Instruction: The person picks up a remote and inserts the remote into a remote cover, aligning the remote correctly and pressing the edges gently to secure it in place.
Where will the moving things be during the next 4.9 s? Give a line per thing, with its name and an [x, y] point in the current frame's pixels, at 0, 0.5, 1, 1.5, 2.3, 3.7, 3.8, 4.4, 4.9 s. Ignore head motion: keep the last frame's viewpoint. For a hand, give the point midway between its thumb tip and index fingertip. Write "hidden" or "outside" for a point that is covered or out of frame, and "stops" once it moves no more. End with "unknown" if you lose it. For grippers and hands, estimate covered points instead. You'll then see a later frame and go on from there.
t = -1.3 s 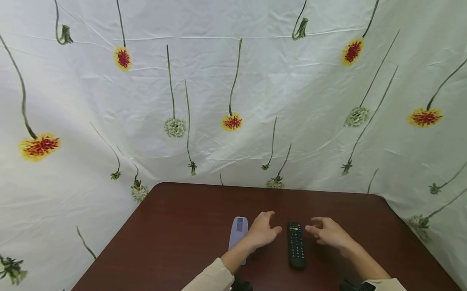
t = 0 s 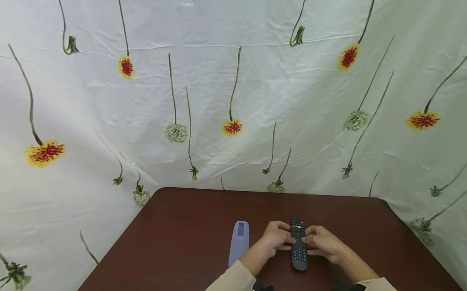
black remote control: [298, 245] [299, 239] [292, 228] [286, 219] [276, 208] [275, 201] [275, 200] [276, 198] [272, 200]
left hand: [284, 234] [284, 230] [277, 220] [271, 211] [261, 202] [261, 198] [261, 199] [262, 197] [253, 193]
right hand: [292, 237] [292, 231] [285, 220] [278, 211] [268, 201] stops

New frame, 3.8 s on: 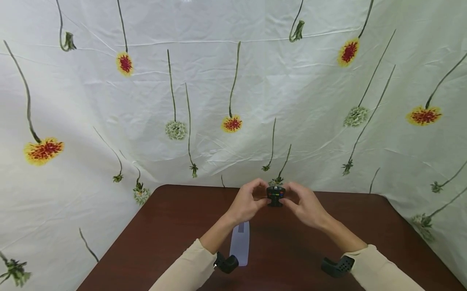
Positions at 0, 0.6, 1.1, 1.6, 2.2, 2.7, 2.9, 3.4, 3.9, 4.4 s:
left hand: [261, 196] [262, 194] [253, 190] [261, 196] [261, 197] [261, 198] [262, 198] [261, 198] [259, 196] [259, 194]
right hand: [270, 199] [271, 197] [269, 199] [269, 199] [271, 201] [271, 202] [271, 202] [269, 202] [272, 195] [271, 185]

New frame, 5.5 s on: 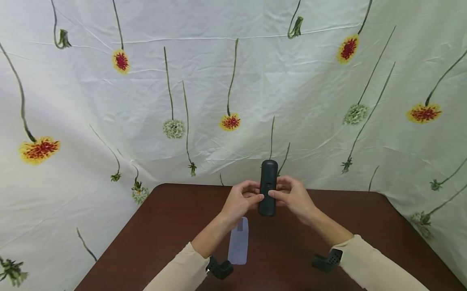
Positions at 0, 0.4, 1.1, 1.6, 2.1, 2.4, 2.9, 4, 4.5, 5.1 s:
black remote control: [268, 188] [264, 187] [257, 193] [255, 199] [252, 205] [250, 207] [249, 210] [249, 213] [251, 211] [254, 196]
translucent lavender remote cover: [239, 240] [239, 240] [239, 240] [239, 240] [239, 240] [239, 240] [238, 239] [239, 241] [239, 238] [242, 226]
left hand: [253, 191] [237, 193] [226, 203] [226, 211] [228, 216] [228, 215] [227, 214] [226, 217] [228, 216] [232, 204]
right hand: [260, 187] [256, 188] [250, 194] [247, 201] [243, 206] [242, 207] [239, 209] [240, 210] [242, 205] [244, 193]

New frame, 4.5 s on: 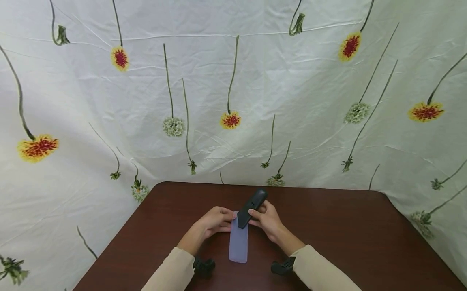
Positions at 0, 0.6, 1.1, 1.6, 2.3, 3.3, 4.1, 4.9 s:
black remote control: [251, 209] [254, 195] [260, 188] [268, 181] [268, 173] [269, 175] [273, 180] [270, 182]
translucent lavender remote cover: [239, 237] [243, 225] [246, 217] [255, 211] [256, 208] [257, 208] [259, 212] [257, 212]
left hand: [228, 215] [232, 203] [237, 195] [243, 187] stops
right hand: [242, 204] [244, 191] [250, 187] [258, 183] [254, 191] [259, 193] [257, 188] [255, 191]

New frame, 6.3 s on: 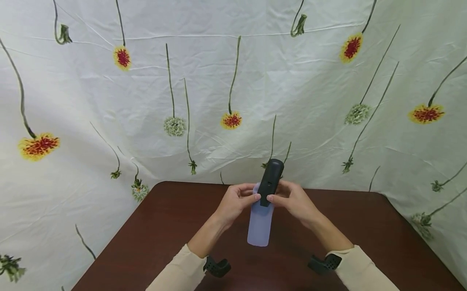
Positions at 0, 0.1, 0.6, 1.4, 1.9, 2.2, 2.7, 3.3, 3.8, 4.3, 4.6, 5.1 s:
black remote control: [269, 186] [269, 186] [271, 187] [272, 191] [273, 199] [270, 203] [268, 205] [267, 206] [266, 207] [265, 206] [266, 204] [267, 200]
translucent lavender remote cover: [261, 214] [262, 214] [263, 212] [260, 206] [262, 194] [264, 194] [266, 187] [266, 186] [264, 184] [264, 180] [264, 178] [268, 174]
right hand: [257, 189] [257, 190] [259, 189] [259, 194] [259, 198] [260, 197] [262, 198] [261, 200] [259, 201] [261, 194] [265, 188] [263, 191]

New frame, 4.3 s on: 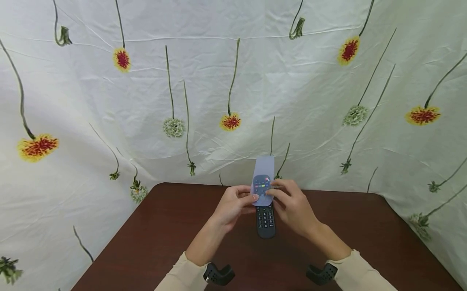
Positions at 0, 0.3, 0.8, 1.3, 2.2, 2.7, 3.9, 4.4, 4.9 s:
black remote control: [264, 207] [265, 205] [266, 201] [270, 203] [268, 198] [268, 196] [286, 192] [284, 191] [280, 194]
translucent lavender remote cover: [263, 181] [263, 179] [267, 175] [272, 176] [270, 171] [270, 172] [290, 169] [288, 170] [282, 174]
left hand: [250, 194] [250, 192] [252, 189] [257, 191] [252, 186] [256, 190] [270, 207] [272, 207] [263, 191]
right hand: [260, 195] [264, 188] [262, 191] [265, 193] [259, 204] [260, 203] [282, 185] [279, 188] [275, 190]

